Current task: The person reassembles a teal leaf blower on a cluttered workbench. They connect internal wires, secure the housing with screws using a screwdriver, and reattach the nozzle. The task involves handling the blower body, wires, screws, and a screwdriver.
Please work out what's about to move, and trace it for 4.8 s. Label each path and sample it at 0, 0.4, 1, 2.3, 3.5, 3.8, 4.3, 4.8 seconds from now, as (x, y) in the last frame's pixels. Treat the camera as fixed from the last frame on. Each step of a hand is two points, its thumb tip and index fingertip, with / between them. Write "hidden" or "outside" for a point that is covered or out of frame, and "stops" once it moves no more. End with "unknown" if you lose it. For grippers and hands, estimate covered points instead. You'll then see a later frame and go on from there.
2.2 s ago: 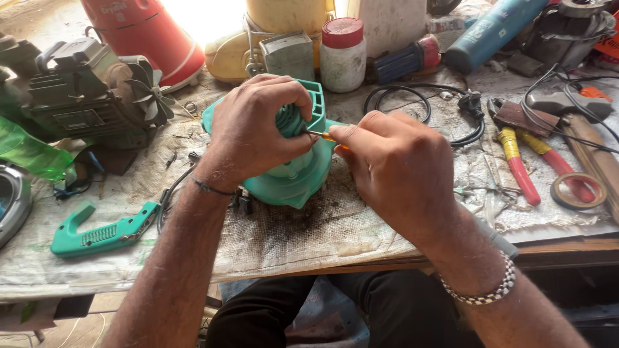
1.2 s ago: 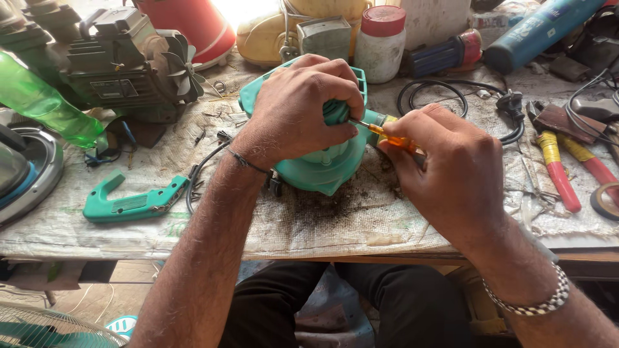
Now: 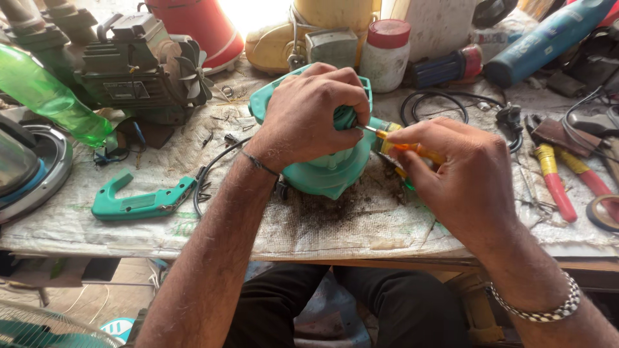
teal leaf blower with grey nozzle: (331, 159) (330, 161) (332, 162) (331, 162) (320, 147) (319, 146) (320, 154) (322, 161)
small orange screwdriver: (401, 144) (390, 142) (390, 143) (396, 122) (445, 198) (408, 187) (382, 183) (353, 150)
small black brush cap: hidden hidden hidden (359, 123) (409, 174) hidden hidden hidden
left hand: (357, 137)/(358, 124) (358, 138)/(357, 125) (356, 138)/(355, 127) (363, 137)/(365, 112) (319, 134)/(319, 105) (321, 131)/(319, 101) (322, 142)/(320, 112) (326, 150)/(331, 119)
right hand: (391, 149)/(395, 132) (395, 147)/(400, 139) (396, 146)/(399, 138) (360, 130)/(362, 123) (407, 188)/(409, 168) (404, 195)/(402, 179) (379, 199)/(380, 173) (352, 166)/(350, 138)

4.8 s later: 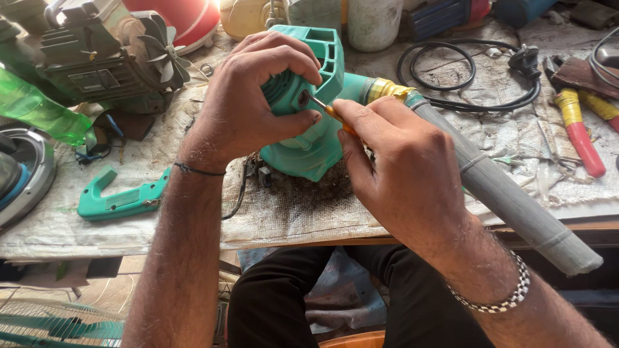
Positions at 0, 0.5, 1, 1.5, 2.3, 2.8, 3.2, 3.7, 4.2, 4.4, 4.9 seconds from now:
teal leaf blower with grey nozzle: (308, 133) (309, 137) (324, 138) (326, 138) (324, 138) (326, 137) (325, 138) (326, 138) stops
small orange screwdriver: (339, 117) (334, 109) (376, 65) (368, 78) (371, 71) (376, 78) (366, 74) (366, 66) (382, 71) (383, 79) (382, 93)
carbon brush with spring: hidden hidden hidden hidden hidden hidden hidden hidden (341, 93) (350, 90) (357, 91)
left hand: (312, 120)/(312, 83) (317, 121)/(317, 84) (333, 114)/(338, 82) (339, 106)/(343, 74) (339, 97)/(346, 63) (342, 99)/(337, 76) (343, 101)/(336, 77) (337, 99)/(336, 78) (357, 99)/(342, 81) (355, 93)/(342, 75) (350, 89)/(346, 81)
right hand: (340, 135)/(335, 103) (343, 130)/(336, 99) (368, 59)/(354, 60) (400, 68)/(354, 64) (362, 92)/(344, 81) (365, 93)/(346, 82) (377, 80)/(357, 76) (357, 87)/(345, 76) (365, 88)/(351, 83) (376, 91)/(365, 82) (377, 104)/(374, 95)

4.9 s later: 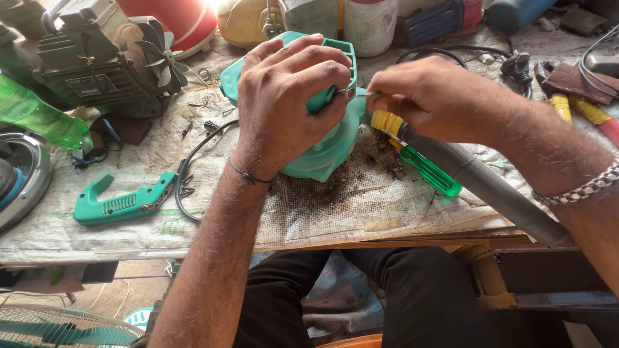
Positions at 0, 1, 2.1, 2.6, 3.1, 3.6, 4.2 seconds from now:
small orange screwdriver: (379, 95) (423, 85) (429, 104) (413, 92) (407, 98) (402, 144) (403, 143)
carbon brush with spring: (354, 93) (363, 97) (383, 108) (362, 100) (359, 107) hidden hidden
left hand: (347, 91)/(343, 83) (351, 105)/(339, 77) (349, 101)/(335, 79) (352, 115)/(347, 88) (347, 102)/(346, 92) (341, 98)/(347, 87) (336, 99)/(346, 85)
right hand: (374, 106)/(371, 97) (381, 103)/(381, 98) (398, 117)/(382, 135) (381, 114)/(376, 123) (376, 120)/(379, 118) (386, 165)/(399, 145) (401, 166)/(405, 143)

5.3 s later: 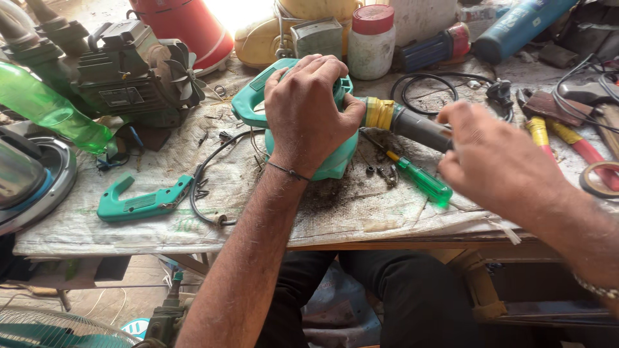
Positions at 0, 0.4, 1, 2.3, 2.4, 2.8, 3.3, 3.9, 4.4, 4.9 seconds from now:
teal leaf blower with grey nozzle: (334, 145) (330, 147) (331, 142) (307, 93) (308, 91) (308, 92) (310, 91) (314, 95) (315, 94) (308, 107)
small orange screwdriver: (447, 129) (406, 141) hidden (413, 133) (414, 133) (416, 127) stops
carbon brush with spring: (381, 172) (381, 172) (381, 172) (381, 172) (381, 172) (381, 172) (382, 163) (383, 153) (410, 139) (416, 134)
carbon brush with spring: (393, 177) (393, 177) (393, 177) (393, 177) (393, 177) (393, 177) hidden hidden (400, 153) (406, 134)
left hand: (348, 97)/(341, 75) (345, 93)/(340, 74) (343, 88)/(337, 73) (339, 118)/(337, 75) (339, 114)/(337, 72) (338, 115)/(337, 71) (339, 113)/(339, 73) (339, 112)/(337, 76) (341, 110)/(340, 73) (410, 142)/(407, 124)
right hand: (450, 154)/(451, 117) (409, 156)/(409, 134) (395, 144)/(395, 138) (428, 154)/(418, 138) (433, 153)/(424, 134) (419, 178)/(431, 164) (377, 190)/(393, 166) (387, 169)/(389, 145) (409, 157)/(414, 127) (414, 152)/(419, 123)

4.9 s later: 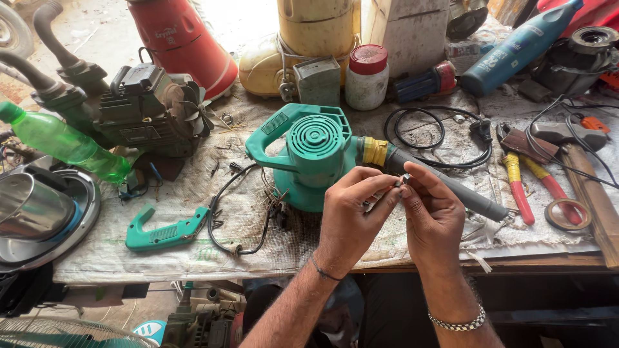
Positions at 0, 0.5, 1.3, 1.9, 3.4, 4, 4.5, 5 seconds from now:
teal leaf blower with grey nozzle: (315, 159) (315, 159) (315, 159) (315, 159) (322, 94) (311, 131) (308, 133) (306, 136)
green-handled screwdriver: (401, 202) (401, 202) (401, 202) (401, 202) (401, 202) (409, 192) (435, 171) (409, 152)
carbon brush with spring: (406, 178) (413, 182) (411, 193) hidden hidden hidden hidden hidden
carbon brush with spring: (398, 184) (399, 200) (393, 192) (386, 188) hidden hidden hidden hidden
left hand: (401, 193)/(399, 177) (407, 205)/(400, 194) (396, 206)/(391, 196) (388, 199)/(384, 186) (283, 62)/(254, 69) (267, 102)/(260, 126) (268, 102)/(261, 132) (267, 103)/(261, 134)
right hand: (405, 192)/(409, 167) (413, 191)/(411, 175) (414, 207)/(413, 189) (393, 204)/(396, 188) (404, 127)/(445, 102) (411, 208)/(419, 192) (436, 172)/(440, 157) (390, 159)/(402, 130)

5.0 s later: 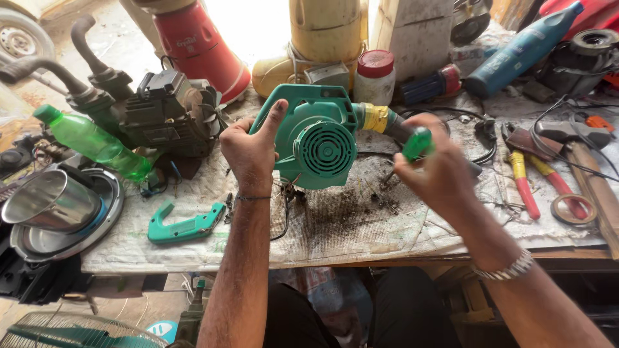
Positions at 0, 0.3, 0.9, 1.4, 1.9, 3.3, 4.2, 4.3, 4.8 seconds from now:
teal leaf blower with grey nozzle: (317, 133) (318, 132) (316, 136) (317, 136) (316, 129) (318, 139) (316, 142) (316, 140) (323, 146)
green-handled screwdriver: (416, 147) (396, 122) (364, 139) (390, 134) (414, 111) (304, 128) (404, 158) (409, 159) (402, 172)
left hand: (281, 103)/(275, 132) (283, 98)/(276, 126) (279, 102)/(273, 132) (280, 103)/(275, 130) (274, 103)/(273, 137) (252, 134)/(271, 132) (267, 131)/(269, 147) (270, 135)/(270, 150) (278, 147)/(267, 162)
right hand: (398, 156)/(409, 128) (390, 141)/(399, 138) (394, 138)/(391, 130) (402, 136)/(401, 126) (415, 127)/(421, 114) (336, 118)/(315, 100) (430, 164)/(426, 145) (434, 167)/(430, 150) (428, 181)/(418, 166)

